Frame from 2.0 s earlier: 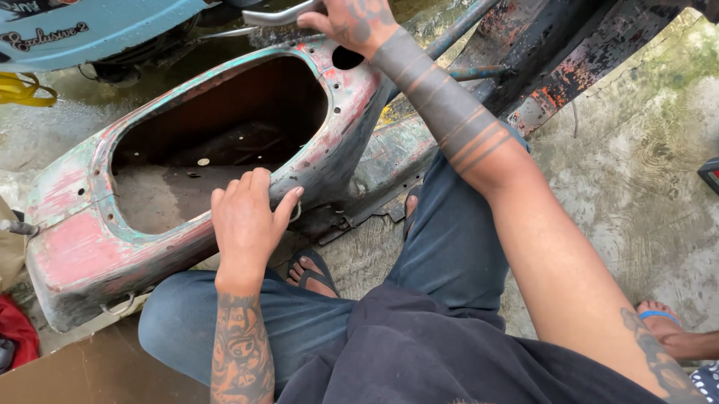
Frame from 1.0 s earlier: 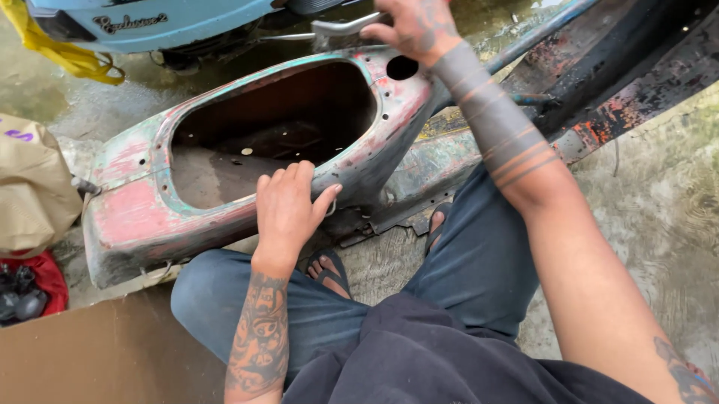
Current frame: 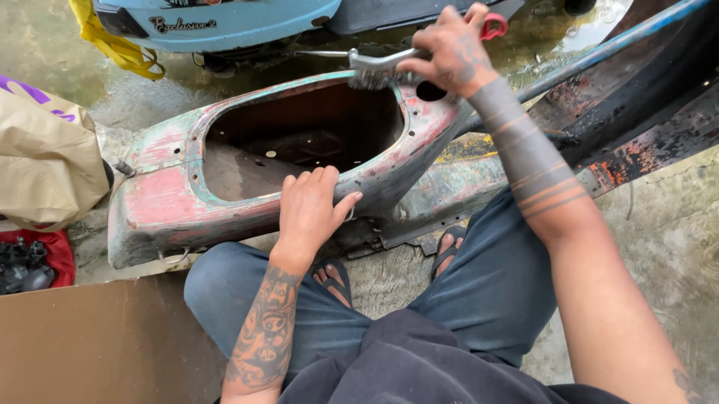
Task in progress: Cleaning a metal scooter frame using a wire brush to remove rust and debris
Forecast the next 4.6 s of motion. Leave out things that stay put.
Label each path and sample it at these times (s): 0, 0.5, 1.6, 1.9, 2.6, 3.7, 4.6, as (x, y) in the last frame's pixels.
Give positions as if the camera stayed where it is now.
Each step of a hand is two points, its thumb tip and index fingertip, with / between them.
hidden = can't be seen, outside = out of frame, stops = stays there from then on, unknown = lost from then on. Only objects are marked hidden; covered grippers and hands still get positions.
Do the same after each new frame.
wire brush with red handle: (418, 54) (426, 49) (426, 51) (418, 50) (403, 49) (427, 47) (495, 52)
right hand: (396, 70)/(429, 59) (400, 61)/(429, 55) (405, 65)/(432, 55) (395, 63)/(427, 58) (383, 63)/(412, 52) (402, 63)/(429, 53) (467, 68)/(491, 59)

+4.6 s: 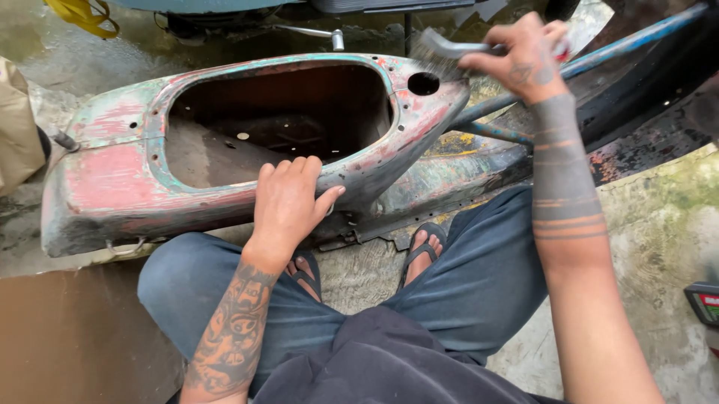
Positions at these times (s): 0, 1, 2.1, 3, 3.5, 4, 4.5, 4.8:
wire brush with red handle: (489, 49) (438, 63) (429, 59) (429, 72) (486, 29) (500, 42) (420, 59) (412, 56)
right hand: (460, 63)/(484, 57) (407, 84)/(443, 72) (405, 73)/(441, 67) (408, 85)/(440, 71) (460, 40)/(490, 39) (496, 27)/(493, 43) (419, 68)/(423, 77) (411, 62)/(419, 71)

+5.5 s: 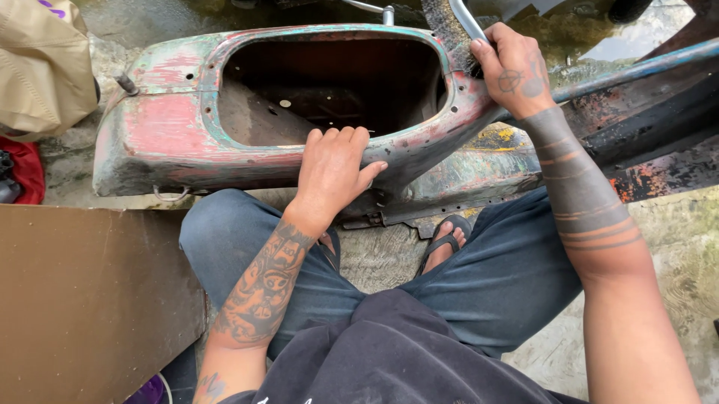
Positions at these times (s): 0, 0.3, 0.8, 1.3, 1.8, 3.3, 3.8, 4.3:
wire brush with red handle: (480, 40) (478, 38) (477, 38) (473, 41) (473, 43) (461, 55) (479, 66) (499, 78)
right hand: (477, 44)/(485, 52) (475, 42)/(483, 51) (474, 44)/(481, 53) (472, 46)/(483, 56) (470, 48)/(483, 57) (461, 63)/(484, 64) unknown

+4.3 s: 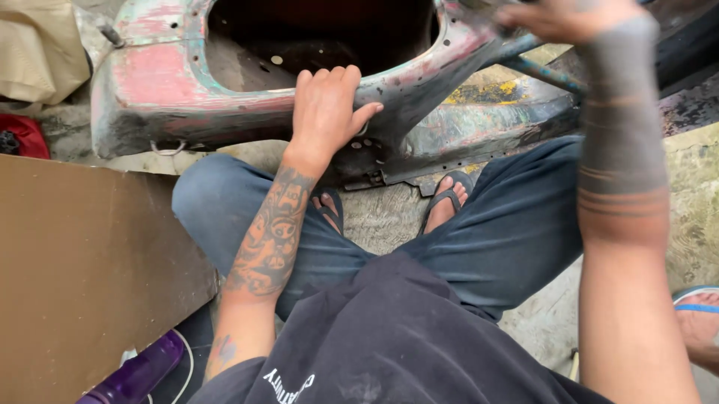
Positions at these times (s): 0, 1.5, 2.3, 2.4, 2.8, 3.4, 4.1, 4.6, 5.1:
wire brush with red handle: (494, 7) outside outside outside outside (491, 19) outside outside outside
left hand: (379, 108)/(350, 92) (357, 111)/(323, 101) stops
right hand: (519, 29)/(551, 41) (465, 29)/outside (464, 8)/outside (472, 31)/outside (470, 12)/outside (506, 53)/(498, 12) (461, 11)/outside (474, 10)/outside outside

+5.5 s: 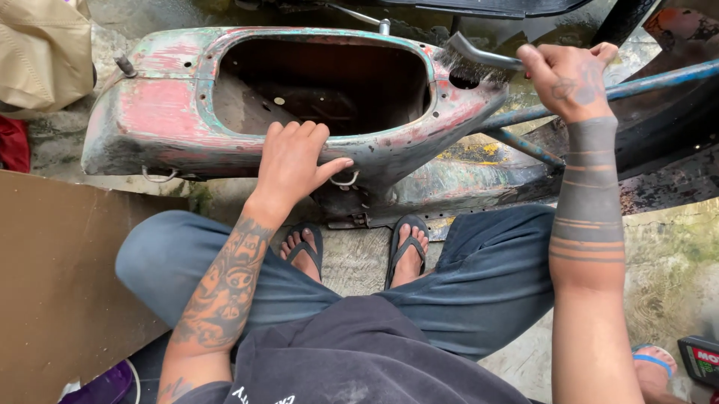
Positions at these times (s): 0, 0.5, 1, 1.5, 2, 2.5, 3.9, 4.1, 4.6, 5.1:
wire brush with red handle: (519, 65) (476, 71) (482, 64) (484, 65) (473, 72) (485, 67) (489, 64) (490, 64) (484, 70) (489, 75)
left hand: (349, 162)/(317, 149) (330, 159)/(289, 153) stops
right hand: (524, 48)/(544, 83) (465, 60)/(497, 75) (471, 55)/(499, 70) (475, 54)/(506, 80) (466, 58)/(501, 79) (473, 56)/(503, 72) (476, 54)/(510, 74) (479, 52)/(514, 74) (474, 56)/(505, 71) (477, 64)/(508, 76)

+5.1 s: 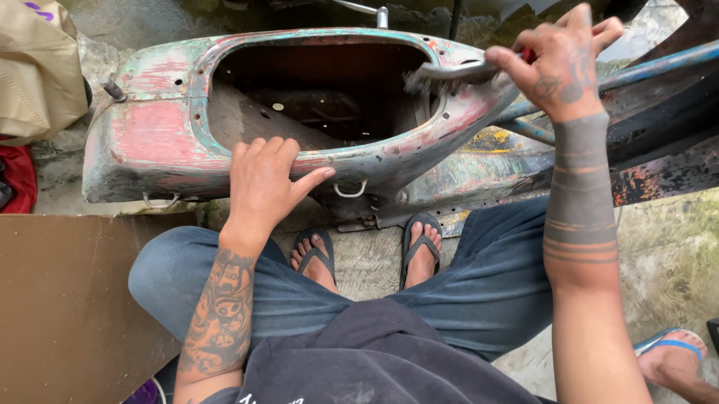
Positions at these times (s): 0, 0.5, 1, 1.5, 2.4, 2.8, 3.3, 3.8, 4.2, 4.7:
wire brush with red handle: (499, 65) (510, 46) (568, 35) (483, 57) (479, 56) (484, 57) (499, 79) (456, 52) (469, 50) (492, 54)
right hand: (484, 54)/(520, 65) (493, 37)/(534, 52) (572, 41)/(559, 41) (491, 73)/(479, 40) (485, 70)/(473, 41) (489, 71)/(476, 39) (496, 95)/(487, 64) (466, 82)/(460, 45) (475, 78)/(469, 43) (486, 67)/(475, 36)

